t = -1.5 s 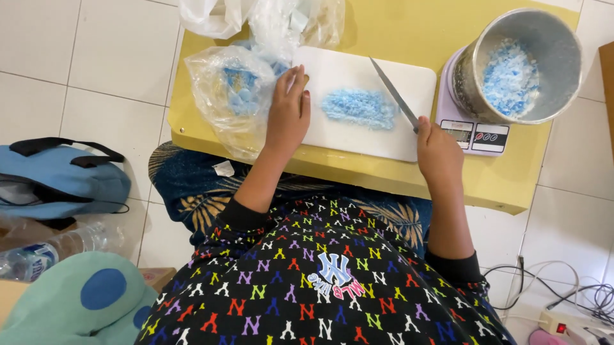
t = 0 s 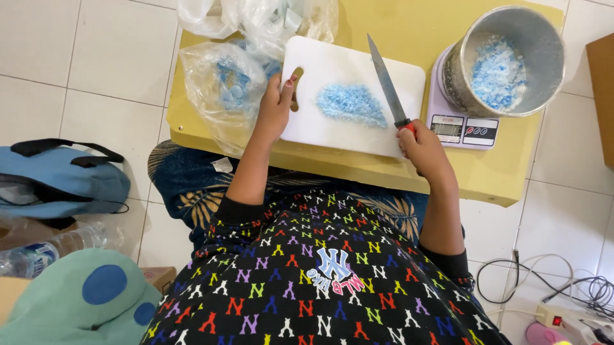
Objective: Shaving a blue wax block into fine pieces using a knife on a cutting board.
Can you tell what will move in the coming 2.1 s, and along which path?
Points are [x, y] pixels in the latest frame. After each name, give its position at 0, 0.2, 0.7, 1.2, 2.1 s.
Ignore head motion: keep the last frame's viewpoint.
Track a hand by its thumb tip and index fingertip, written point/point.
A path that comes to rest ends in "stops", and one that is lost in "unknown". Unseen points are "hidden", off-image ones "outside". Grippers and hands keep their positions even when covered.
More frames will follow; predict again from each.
white plastic cutting board: [351, 97] [343, 97] [394, 62] [451, 35] [430, 40]
red-handled kitchen knife: [392, 97] [390, 96] [469, 80] [485, 106] [522, 113]
pile of blue wax shavings: [350, 104] [343, 103] [395, 66] [458, 39] [438, 36]
left hand: [287, 81]/[292, 78] [274, 82]/[280, 78] [305, 45]/[312, 30] [369, 12]/outside [360, 10]/outside
right hand: [401, 132]/[399, 140] [403, 132]/[395, 143] [475, 124]/[454, 134] [502, 149]/[493, 166] [534, 145]/[525, 169]

